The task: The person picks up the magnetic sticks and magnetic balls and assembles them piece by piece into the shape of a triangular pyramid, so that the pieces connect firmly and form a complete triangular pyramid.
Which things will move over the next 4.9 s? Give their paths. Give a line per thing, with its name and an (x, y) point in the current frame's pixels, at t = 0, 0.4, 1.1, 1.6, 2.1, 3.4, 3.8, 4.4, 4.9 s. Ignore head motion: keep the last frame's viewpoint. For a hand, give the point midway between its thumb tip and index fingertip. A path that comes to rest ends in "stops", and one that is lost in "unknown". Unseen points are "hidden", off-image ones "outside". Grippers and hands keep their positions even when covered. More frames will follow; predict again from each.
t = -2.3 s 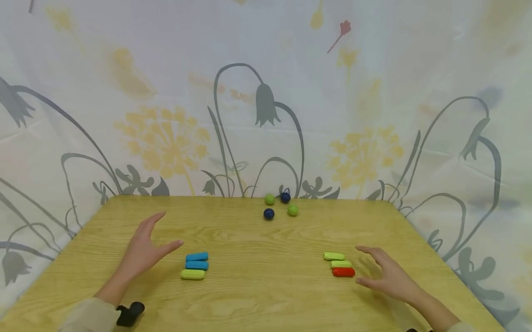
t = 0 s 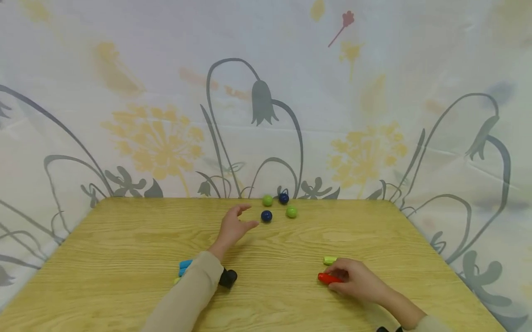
red magnetic stick: (330, 279) (317, 275) (302, 268) (299, 265) (295, 267) (290, 272) stops
dark blue magnetic ball: (266, 216) (266, 216) (270, 219) (274, 240) (276, 259) (274, 264) stops
yellow-green magnetic stick: (176, 280) (176, 280) (176, 280) (176, 280) (176, 280) hidden hidden (181, 285) (186, 286)
left hand: (257, 213) (265, 214) (273, 217) (278, 237) (279, 256) (232, 266) (216, 276) (191, 282) (192, 286)
right hand: (327, 280) (316, 276) (300, 268) (297, 265) (293, 267) (290, 273) stops

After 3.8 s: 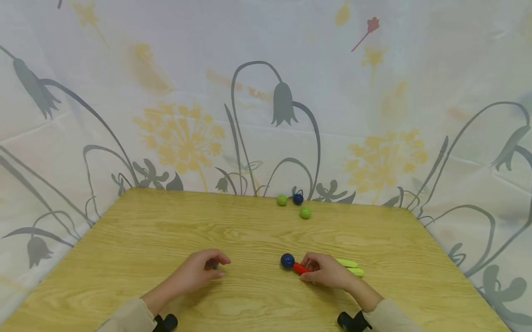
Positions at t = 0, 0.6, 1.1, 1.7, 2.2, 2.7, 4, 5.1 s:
red magnetic stick: (302, 270) (302, 270) (302, 270) (302, 269) (301, 268) (299, 269) (285, 269) (284, 270)
dark blue magnetic ball: (287, 261) (287, 261) (287, 261) (287, 261) (287, 261) (287, 261) (271, 278) (267, 278)
yellow-green magnetic stick: hidden (201, 271) (204, 273) (239, 269) (265, 267) (275, 271) (282, 298) (279, 298)
left hand: (231, 267) (208, 271) (208, 276) (242, 269) (268, 266) (278, 271) (279, 284) (277, 285)
right hand: (302, 272) (302, 272) (302, 272) (301, 272) (300, 270) (300, 270) (293, 263) (308, 218)

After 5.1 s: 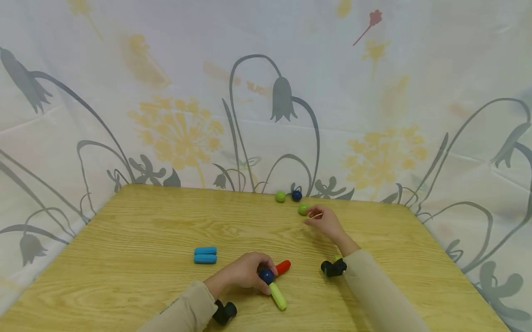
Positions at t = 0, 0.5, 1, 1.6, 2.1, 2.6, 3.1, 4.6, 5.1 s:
green magnetic ball: (303, 209) (303, 209) (304, 209) (305, 219) (303, 233) (300, 247) (298, 260) (300, 266) (300, 266)
right hand: (307, 215) (309, 208) (305, 208) (306, 218) (303, 232) (299, 246) (299, 258) (338, 267) (350, 267)

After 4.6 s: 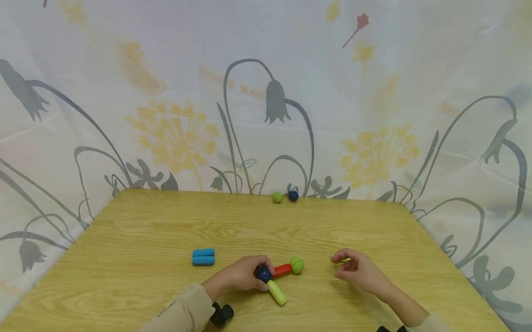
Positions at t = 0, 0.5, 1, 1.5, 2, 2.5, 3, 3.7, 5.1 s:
red magnetic stick: (282, 270) (282, 270) (282, 270) (282, 270) (282, 270) (282, 270) (279, 267) (270, 265) (270, 265)
green magnetic ball: (297, 266) (297, 266) (297, 266) (297, 266) (297, 266) (297, 266) (291, 258) (273, 252) (273, 252)
yellow-green magnetic stick: (342, 267) (346, 267) (350, 277) (335, 278) (317, 278) (301, 280) (297, 276) (287, 264) (286, 264)
right hand: (334, 265) (346, 265) (345, 278) (331, 278) (314, 276) (303, 278) (300, 264) (293, 234) (283, 201)

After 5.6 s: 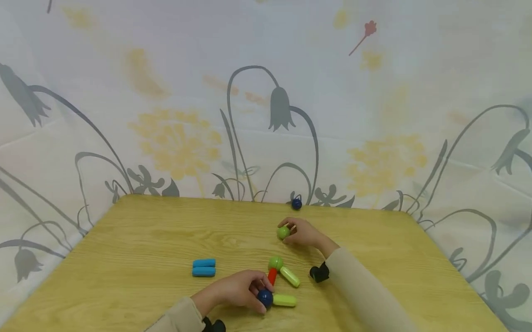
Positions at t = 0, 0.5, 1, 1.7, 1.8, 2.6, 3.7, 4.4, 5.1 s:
dark blue magnetic ball: (264, 298) (264, 298) (264, 298) (266, 290) (264, 287) (265, 284) (261, 290) stops
yellow-green magnetic stick: (284, 301) (284, 301) (284, 301) (284, 294) stops
green magnetic ball: (283, 232) (294, 262) (305, 280) (304, 292) (304, 292) (301, 290) stops
left hand: (271, 299) (271, 299) (271, 298) (279, 293) (277, 290) (278, 287) (276, 291) stops
right hand: (284, 234) (294, 263) (305, 280) (302, 292) (302, 292) (297, 283) (306, 283) (340, 271) (342, 270)

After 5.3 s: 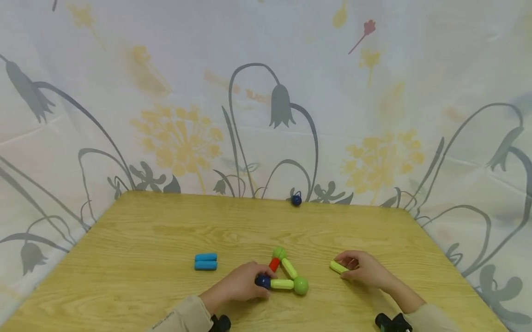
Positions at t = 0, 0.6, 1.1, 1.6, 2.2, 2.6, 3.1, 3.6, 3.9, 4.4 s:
yellow-green magnetic stick: (340, 268) (320, 269) (304, 267) (297, 273) stops
light blue magnetic stick: (205, 266) (205, 266) (205, 266) (205, 266) (207, 263) (208, 269) (232, 256) (263, 248) (273, 246) (280, 248)
left hand: (277, 286) (276, 286) (276, 286) (276, 284) (224, 263) (215, 269) (237, 255) (267, 246) (276, 243) (284, 247)
right hand: (338, 267) (319, 266) (304, 266) (297, 273) (295, 280) stops

